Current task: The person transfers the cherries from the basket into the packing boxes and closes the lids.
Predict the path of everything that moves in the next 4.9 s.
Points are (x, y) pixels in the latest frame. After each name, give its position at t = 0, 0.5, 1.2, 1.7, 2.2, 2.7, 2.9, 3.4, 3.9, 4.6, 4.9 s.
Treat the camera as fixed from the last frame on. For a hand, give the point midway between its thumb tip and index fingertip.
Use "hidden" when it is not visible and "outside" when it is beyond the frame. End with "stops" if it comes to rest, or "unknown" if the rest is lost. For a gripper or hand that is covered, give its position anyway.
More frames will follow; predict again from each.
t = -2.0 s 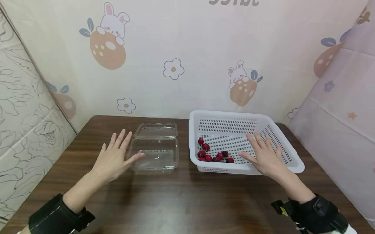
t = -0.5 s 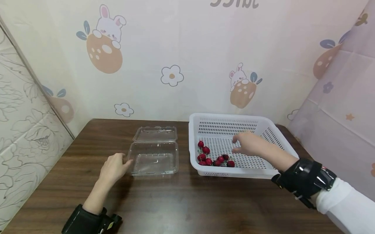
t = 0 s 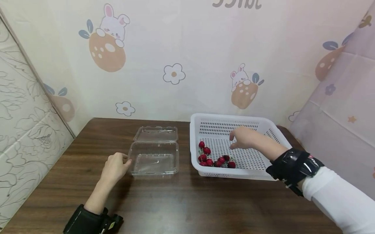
dark and red cherry pair: (222, 161) (222, 161) (222, 161) (222, 161) (222, 161) (222, 161) (222, 161) (222, 161) (221, 157) (222, 150) (222, 147)
right hand: (237, 147) (230, 148) (230, 153) (230, 154) (231, 157) (231, 160) (231, 161) (231, 160) (232, 155) (234, 147) (234, 145)

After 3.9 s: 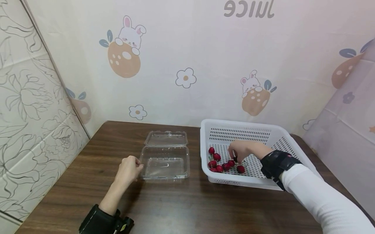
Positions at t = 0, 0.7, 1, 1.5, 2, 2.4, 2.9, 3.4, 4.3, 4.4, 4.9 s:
dark and red cherry pair: (231, 163) (233, 156) (233, 153) (233, 155) (232, 156) (235, 160) stops
right hand: (242, 162) (245, 154) (245, 152) (245, 153) (245, 155) (245, 156) (245, 158) (245, 160) (250, 164) stops

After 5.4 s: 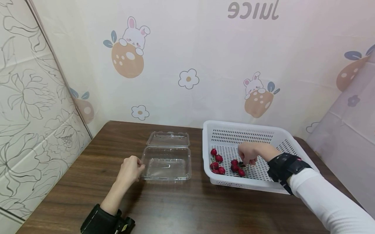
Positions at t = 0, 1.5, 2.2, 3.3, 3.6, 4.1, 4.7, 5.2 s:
pair of red cherries: (238, 168) (233, 152) (223, 144) (206, 144) (198, 148) (185, 155) (170, 162) (166, 164)
right hand: (252, 165) (248, 151) (239, 145) (222, 149) (213, 153) (200, 160) (184, 166) (177, 167)

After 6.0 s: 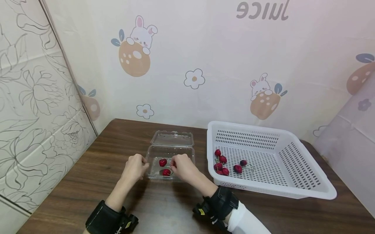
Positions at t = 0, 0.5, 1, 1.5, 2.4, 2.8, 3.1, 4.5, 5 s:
right hand: (176, 169) (176, 171) (177, 172) (177, 171) (192, 180) (205, 179) (215, 172) (234, 167) (237, 175)

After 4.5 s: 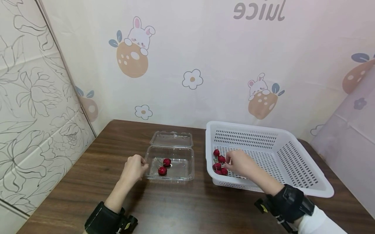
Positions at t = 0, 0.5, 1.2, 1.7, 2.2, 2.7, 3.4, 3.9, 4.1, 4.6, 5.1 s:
pair of red cherries: (221, 172) (221, 172) (221, 172) (221, 172) (221, 172) (222, 171) (226, 170) (227, 165) (226, 162) (224, 157) (218, 154)
right hand: (233, 167) (235, 174) (238, 178) (237, 179) (239, 179) (239, 175) (239, 170) (241, 165) (241, 164) (239, 158) (232, 156)

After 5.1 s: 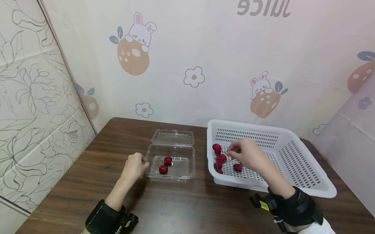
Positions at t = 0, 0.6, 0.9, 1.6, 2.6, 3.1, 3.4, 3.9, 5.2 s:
pair of red cherries: (220, 153) (205, 153) (193, 156) (178, 160) (175, 168) (176, 171) (177, 172) stops
right hand: (234, 156) (219, 157) (207, 158) (189, 162) (186, 168) (185, 171) (185, 171) (185, 170) (222, 158)

